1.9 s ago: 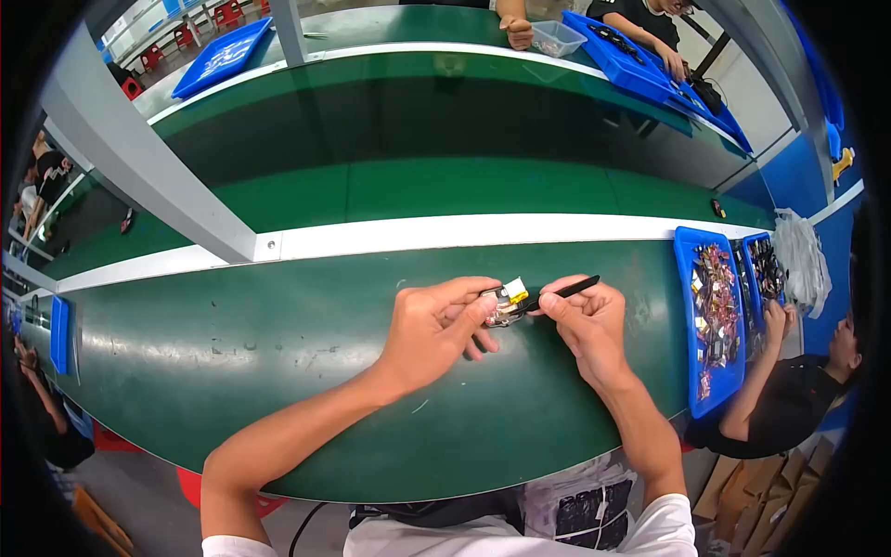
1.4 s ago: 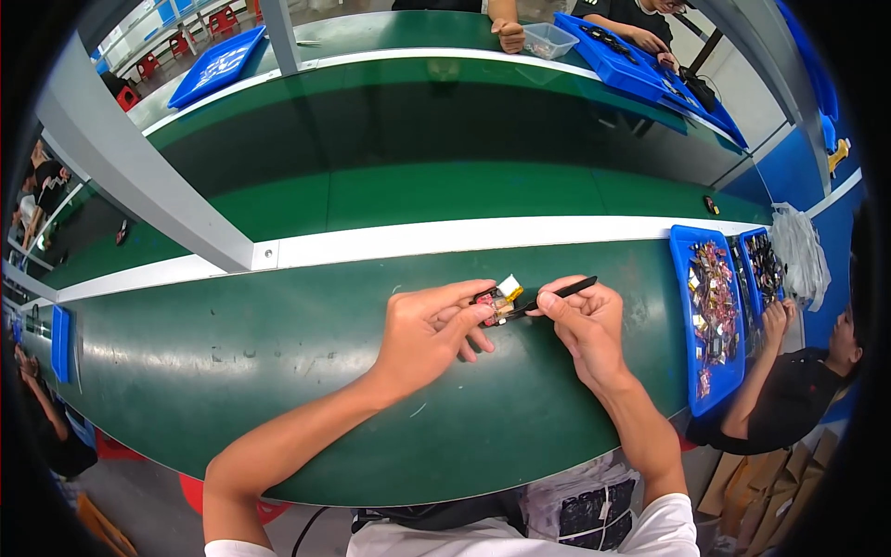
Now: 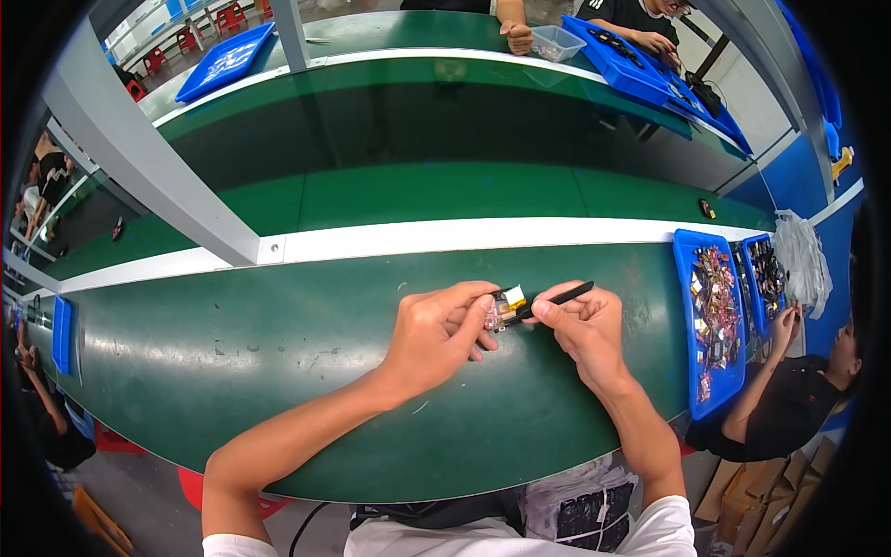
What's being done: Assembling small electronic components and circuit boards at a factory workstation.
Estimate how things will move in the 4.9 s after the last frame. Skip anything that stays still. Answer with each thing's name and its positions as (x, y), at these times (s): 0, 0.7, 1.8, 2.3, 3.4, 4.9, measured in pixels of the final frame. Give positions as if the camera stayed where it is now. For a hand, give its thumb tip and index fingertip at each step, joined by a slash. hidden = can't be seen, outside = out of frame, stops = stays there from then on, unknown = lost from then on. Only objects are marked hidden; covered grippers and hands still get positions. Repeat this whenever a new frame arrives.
black tweezers: (548, 304) (553, 305) (561, 329) (556, 327) hidden (542, 316)
small circuit module with battery: (503, 309) (504, 310) (509, 303) (507, 310) (542, 314) (521, 292)
left hand: (488, 302)/(496, 290) (487, 299)/(498, 293) (481, 297)/(496, 285) (481, 302)/(494, 291) (462, 299)/(462, 285) (467, 268)/(466, 257)
right hand: (540, 304)/(536, 300) (540, 308)/(538, 302) (532, 329)/(539, 325) (534, 326)/(542, 319) (497, 341)/(507, 339) (520, 320)/(534, 314)

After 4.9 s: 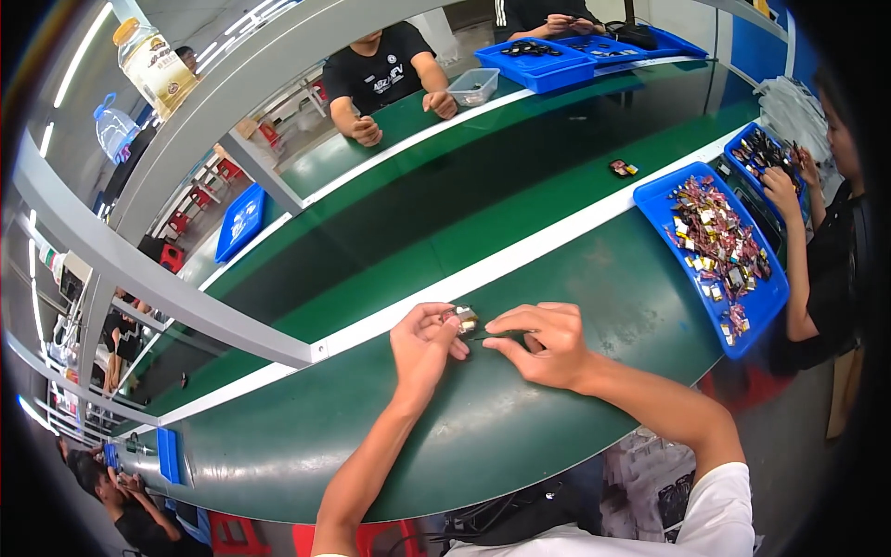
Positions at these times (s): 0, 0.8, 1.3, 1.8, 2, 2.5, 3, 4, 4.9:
small circuit module with battery: (461, 322) (345, 277) stops
left hand: (456, 317)/(455, 308) (394, 301)/(386, 289) (489, 353)/(484, 347) (493, 351)/(488, 337) (490, 349)/(484, 340) (491, 350)/(482, 343) (484, 350)/(480, 349) stops
right hand: (493, 341)/(499, 332) (495, 326)/(502, 313) (496, 334)/(499, 327) (502, 326)/(497, 324) (501, 325)/(498, 323) (497, 335)/(498, 325) (493, 339)/(495, 330) stops

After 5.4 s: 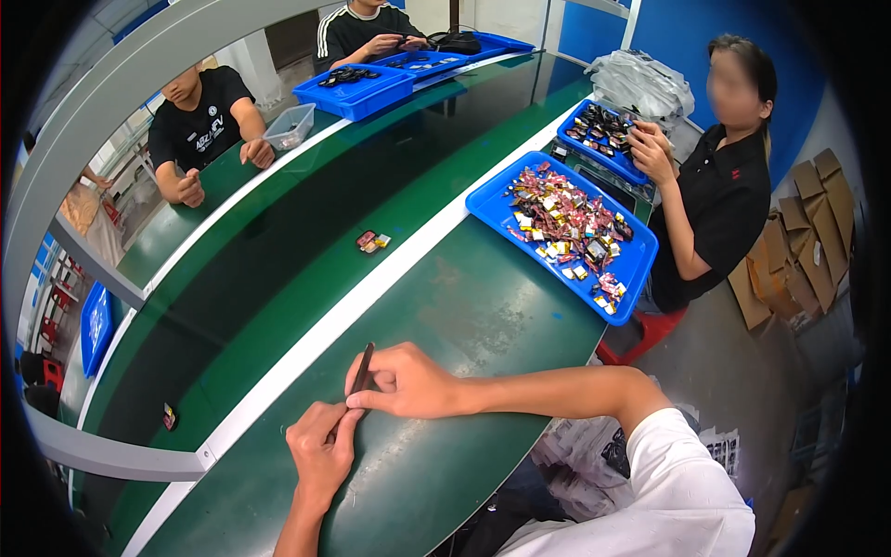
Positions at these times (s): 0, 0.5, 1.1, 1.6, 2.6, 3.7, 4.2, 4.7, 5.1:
black tweezers: (359, 379) (360, 378) (357, 378) (356, 375) (367, 380) (360, 363) (343, 370) (359, 346) (367, 339)
small circuit module with battery: (372, 242) (372, 242) (372, 242) (372, 242) (372, 242) (310, 298) (288, 305) (331, 376) (316, 389)
left hand: (355, 410)/(349, 407) (354, 410)/(349, 410) (351, 411)/(348, 414) (349, 411)/(347, 414) (366, 407)/(357, 405) (299, 282)/(300, 278) (258, 312)/(265, 317) (293, 378)/(300, 371) (318, 388)/(318, 378)
right hand: (354, 400)/(357, 391) (354, 401)/(356, 391) (353, 401)/(356, 391) (351, 401)/(352, 383) (361, 395)/(364, 388) (350, 378)/(357, 372) (340, 391)/(349, 385) (347, 364)/(352, 351) (357, 349)/(363, 340)

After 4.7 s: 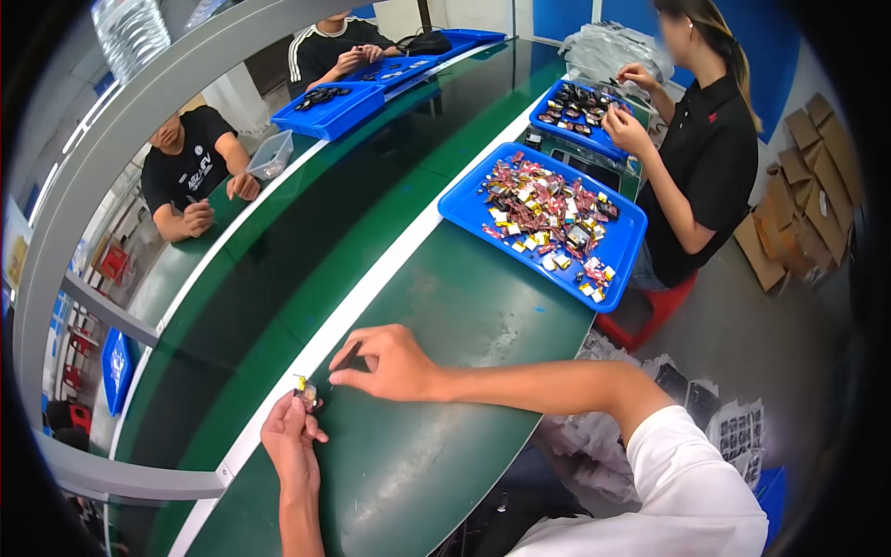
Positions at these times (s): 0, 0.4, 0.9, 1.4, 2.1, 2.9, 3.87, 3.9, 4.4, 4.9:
black tweezers: (345, 362) (352, 354) (365, 352) (367, 365) stops
small circuit module with battery: (306, 394) (307, 402) (320, 399) (324, 399) (325, 398) (330, 397) (330, 399) stops
left hand: (292, 397)/(300, 390) (314, 404)/(316, 395) (328, 399)/(331, 387) (332, 398)/(336, 388) stops
right hand: (336, 380)/(340, 367) (344, 365)/(349, 356) (359, 354)/(365, 346) (360, 374)/(363, 365) stops

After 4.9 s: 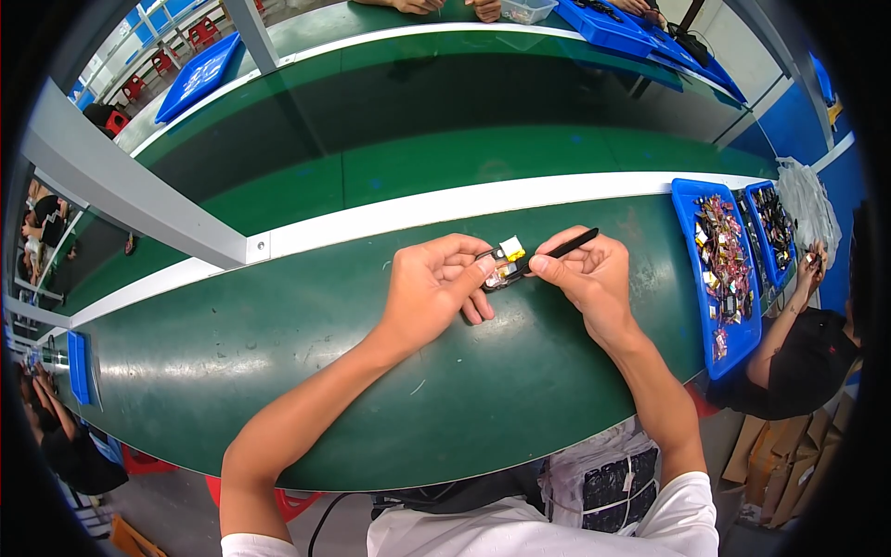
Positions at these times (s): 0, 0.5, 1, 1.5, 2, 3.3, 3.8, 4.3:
black tweezers: (551, 255) (555, 255) (559, 262) (558, 276) (559, 277) (555, 285) (560, 275) (554, 290)
right hand: (538, 261)/(539, 250) (539, 264)/(542, 253) (537, 267)/(546, 258) (534, 277)/(543, 270) (535, 277)/(546, 270) (529, 284)/(539, 278) (534, 282)/(546, 269) (525, 292)/(538, 282)

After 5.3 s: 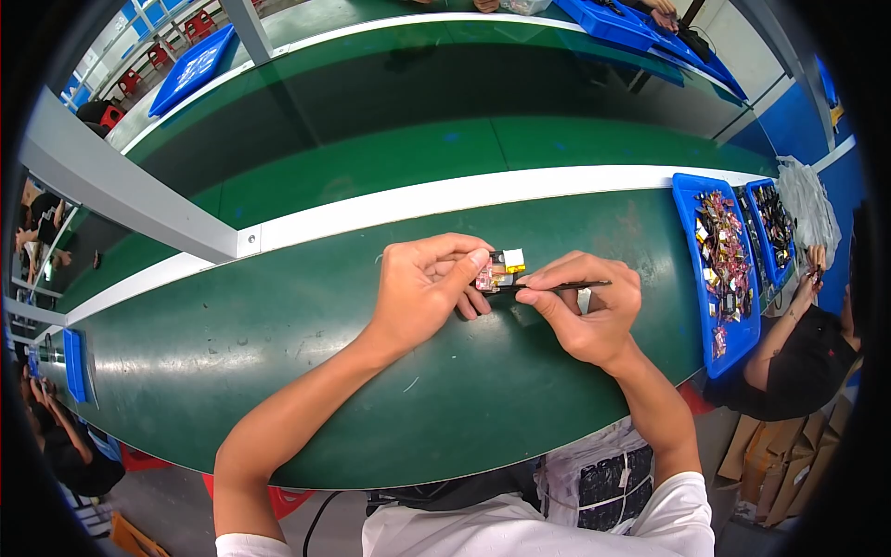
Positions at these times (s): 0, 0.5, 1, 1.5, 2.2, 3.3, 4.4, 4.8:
black tweezers: (553, 287) (556, 294) (542, 305) (519, 297) (514, 254) (494, 255) (482, 267) (481, 261)
small circuit module with battery: (498, 272) (509, 268) (526, 260) (633, 268) (311, 143) (599, 128) stops
left hand: (482, 253)/(492, 254) (492, 264)/(496, 251) (490, 261)/(490, 249) (460, 253)/(459, 242) (279, 153)/(258, 136) (463, 271)/(467, 267) (467, 273)/(468, 270) (457, 269)/(460, 269)
right hand: (525, 288)/(537, 283) (524, 291)/(534, 288) (515, 297)/(525, 298) (497, 292)/(511, 290) (495, 264)/(513, 261) (497, 269)/(504, 263) (485, 275)/(498, 270) (487, 280)/(501, 271)

